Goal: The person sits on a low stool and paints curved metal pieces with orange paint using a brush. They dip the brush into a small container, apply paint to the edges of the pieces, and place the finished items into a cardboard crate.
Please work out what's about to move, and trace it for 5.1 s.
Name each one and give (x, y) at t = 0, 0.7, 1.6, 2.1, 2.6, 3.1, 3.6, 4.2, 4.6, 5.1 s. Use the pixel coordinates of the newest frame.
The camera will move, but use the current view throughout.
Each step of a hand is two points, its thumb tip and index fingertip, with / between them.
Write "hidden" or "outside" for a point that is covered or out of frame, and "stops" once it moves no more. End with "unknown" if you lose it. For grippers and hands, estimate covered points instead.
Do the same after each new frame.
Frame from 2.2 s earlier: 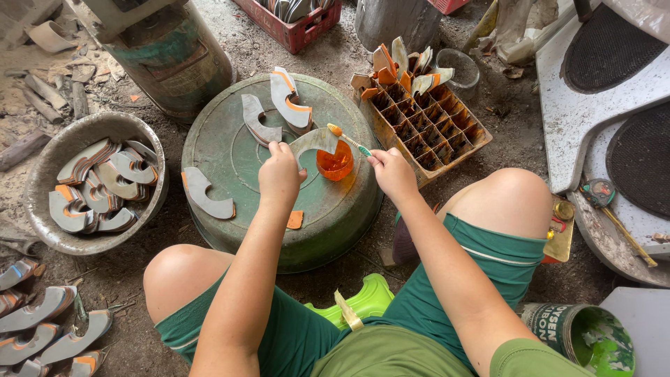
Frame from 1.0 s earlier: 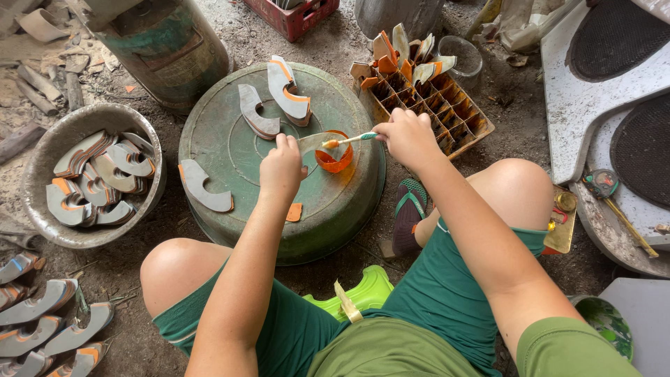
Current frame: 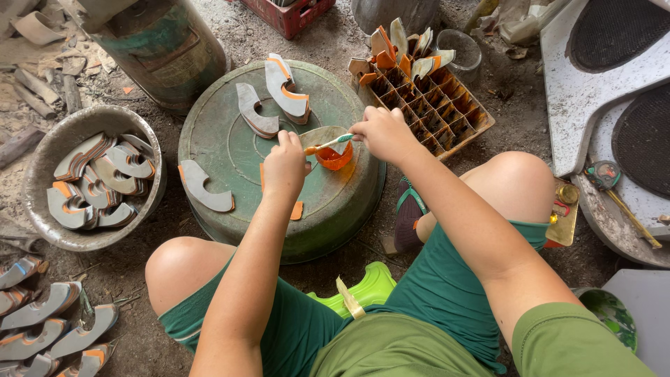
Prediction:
green and white toothbrush: (334, 142) (350, 127) (355, 125) (358, 112) (370, 107) (380, 110) (363, 107) (342, 119) (341, 150) (366, 131)
bunch of curved grey pieces: (320, 136) (310, 131) (308, 133) (319, 145) (334, 144) (353, 126) (344, 121) (279, 129) (297, 131) (304, 132)
left hand: (307, 166)/(291, 143) (301, 164)/(280, 143) (305, 167)/(279, 155) (314, 156)/(324, 160) (320, 156)/(304, 150) (342, 166)/(346, 140) (325, 153)/(326, 132) (275, 166)/(271, 147) (299, 169)/(289, 145) (307, 170)/(296, 146)
right hand: (353, 141)/(351, 137) (369, 133)/(370, 132) (376, 134)/(374, 129) (335, 142)/(336, 140) (339, 137)/(340, 136) (347, 128)/(348, 131) (332, 128)/(334, 133) (357, 120)/(363, 135) (355, 137)/(358, 137) (383, 128)/(393, 140)

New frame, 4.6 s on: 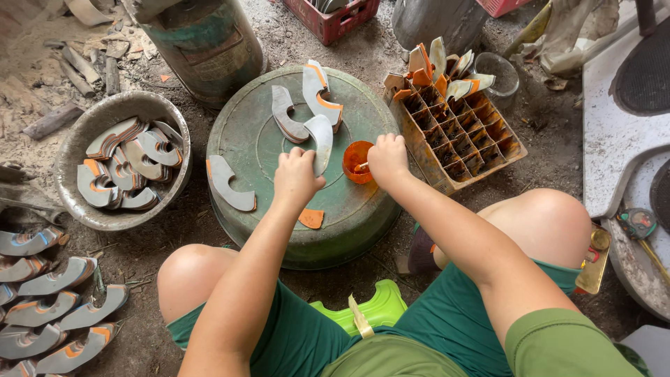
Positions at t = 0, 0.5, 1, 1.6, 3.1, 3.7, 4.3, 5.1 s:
green and white toothbrush: (363, 165) (392, 150) (385, 168) (384, 160) (378, 157) (380, 149) (378, 162) (380, 155)
bunch of curved grey pieces: (322, 142) (329, 144) (336, 150) (337, 148) (344, 146) (349, 150) (351, 162) (344, 160)
left hand: (319, 180)/(313, 156) (327, 183)/(319, 157) (323, 186)/(323, 163) (325, 187)/(326, 161) (323, 184)/(330, 160) (316, 182)/(331, 162) (315, 192)/(332, 173) (315, 196)/(330, 168)
right hand: (379, 154)/(382, 155) (409, 150)/(418, 162) (397, 173)/(407, 172) (401, 169)/(397, 178) (394, 168)/(399, 168) (398, 161)/(402, 162) (399, 165)/(401, 165) (403, 161)/(402, 162)

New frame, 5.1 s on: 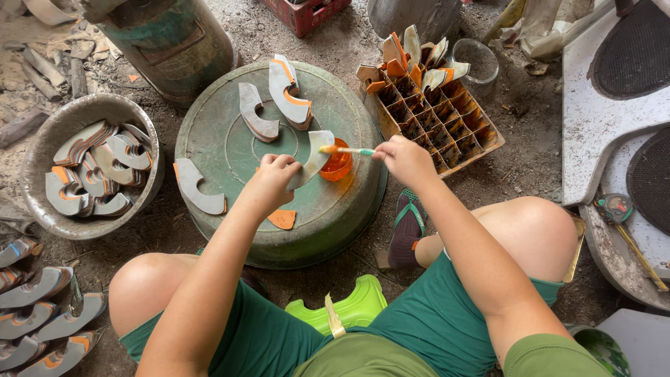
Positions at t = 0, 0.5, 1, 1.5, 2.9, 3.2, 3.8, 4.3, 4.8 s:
green and white toothbrush: (353, 151) (352, 139) (346, 141) (350, 128) (338, 129) (330, 158) (349, 143) (338, 152) (339, 158)
bunch of curved grey pieces: (315, 157) (319, 152) (321, 151) (319, 150) (306, 143) (302, 147) (304, 160) (300, 155) (286, 139)
left hand: (287, 195)/(301, 167) (296, 194)/(306, 165) (301, 194)/(307, 166) (304, 195)/(308, 167) (289, 187)/(292, 159) (286, 190)/(289, 163) (279, 203)/(288, 174) (281, 200)/(287, 170) (285, 183)/(278, 152)
right hand: (376, 155)/(375, 157) (373, 151)/(373, 152) (362, 158)/(364, 162) (364, 149)/(364, 154) (359, 147)/(360, 146) (348, 172)/(353, 169) (373, 152)/(371, 155) (369, 154)/(365, 155) (348, 165)/(365, 164)

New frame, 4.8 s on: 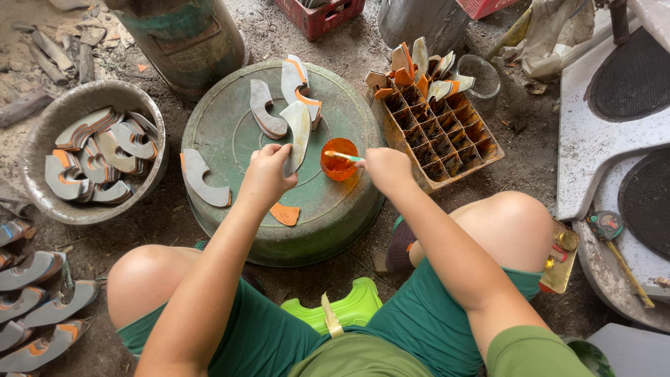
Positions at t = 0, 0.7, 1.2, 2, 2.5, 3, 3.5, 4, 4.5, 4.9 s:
green and white toothbrush: (348, 157) (345, 162) (343, 185) hidden hidden hidden hidden hidden hidden hidden
bunch of curved grey pieces: (299, 133) (323, 145) (403, 104) (418, 111) (421, 112) (421, 115) (419, 114) (422, 111) (423, 111) (433, 106)
left hand: (294, 177)/(291, 145) (322, 153)/(283, 117) (407, 100)/(381, 92) (416, 106)/(398, 112) (421, 106)/(395, 111) (421, 108)/(395, 109) (415, 108)/(405, 116) (420, 108)/(407, 110) (420, 108)/(405, 109) (427, 102)/(418, 110)
right hand: (357, 164)/(373, 164) (348, 165)/(360, 150) (464, 88)/(467, 79) (432, 118)/(436, 121) (433, 113)/(438, 117) (434, 117)/(438, 122) (432, 115)/(436, 117) (435, 114)/(439, 115) (436, 115)/(441, 115) (448, 109)/(453, 110)

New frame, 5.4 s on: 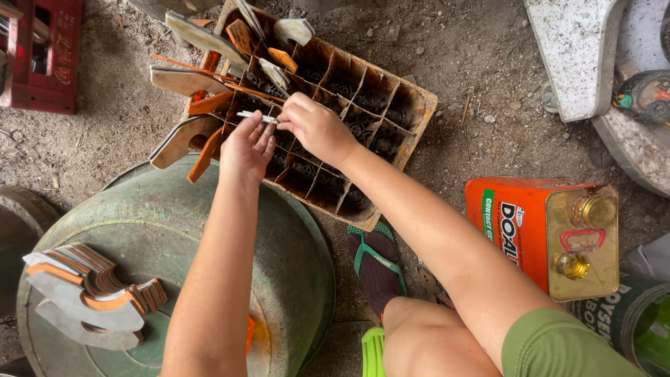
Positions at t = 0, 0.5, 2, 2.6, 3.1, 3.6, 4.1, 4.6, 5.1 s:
bunch of curved grey pieces: (261, 118) (258, 115) (265, 107) (263, 104) (264, 103) (267, 106) (269, 103) (272, 103) (275, 107)
left hand: (255, 112)/(257, 115) (256, 113)/(252, 110) (246, 109)/(260, 112) (243, 99)/(254, 107) (249, 92)/(231, 109) (194, 103)/(182, 92) (278, 104)/(261, 93) (274, 103)/(265, 99) (280, 103)/(267, 101)
right hand: (279, 125)/(287, 117) (287, 122)/(291, 114) (294, 114)/(298, 105) (275, 115)/(285, 112) (275, 109)/(285, 111) (279, 105)/(290, 108) (281, 105)/(286, 106) (281, 112)/(282, 107) (294, 114)/(294, 105)

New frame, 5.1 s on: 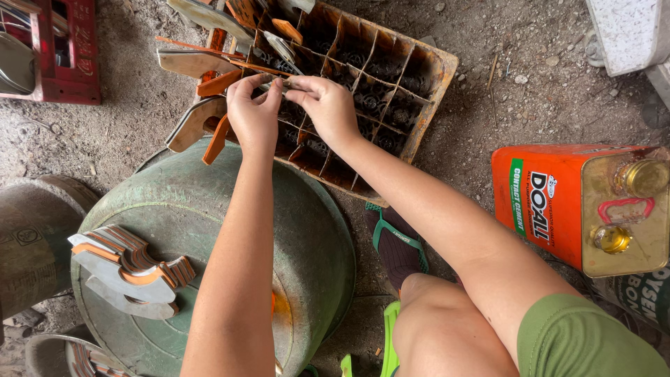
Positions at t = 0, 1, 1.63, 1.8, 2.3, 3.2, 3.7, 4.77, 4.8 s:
bunch of curved grey pieces: (272, 85) (265, 89) (264, 83) (261, 83) (259, 83) (268, 74) (273, 75) hidden hidden
left hand: (277, 80)/(266, 80) (257, 89)/(238, 76) (253, 83)/(224, 69) (247, 84)/(221, 69) (247, 87)/(230, 75) (267, 79)/(244, 77) (260, 53)/(241, 38) (209, 322)/(199, 318) (214, 323)/(204, 319)
right hand: (293, 90)/(292, 81) (345, 25)/(340, 26) (309, 63)/(310, 67) (308, 65)/(308, 68) (305, 71)/(306, 75) (302, 80)/(306, 86) (304, 81)/(309, 84) (233, 154)/(229, 140) (231, 146)/(228, 131)

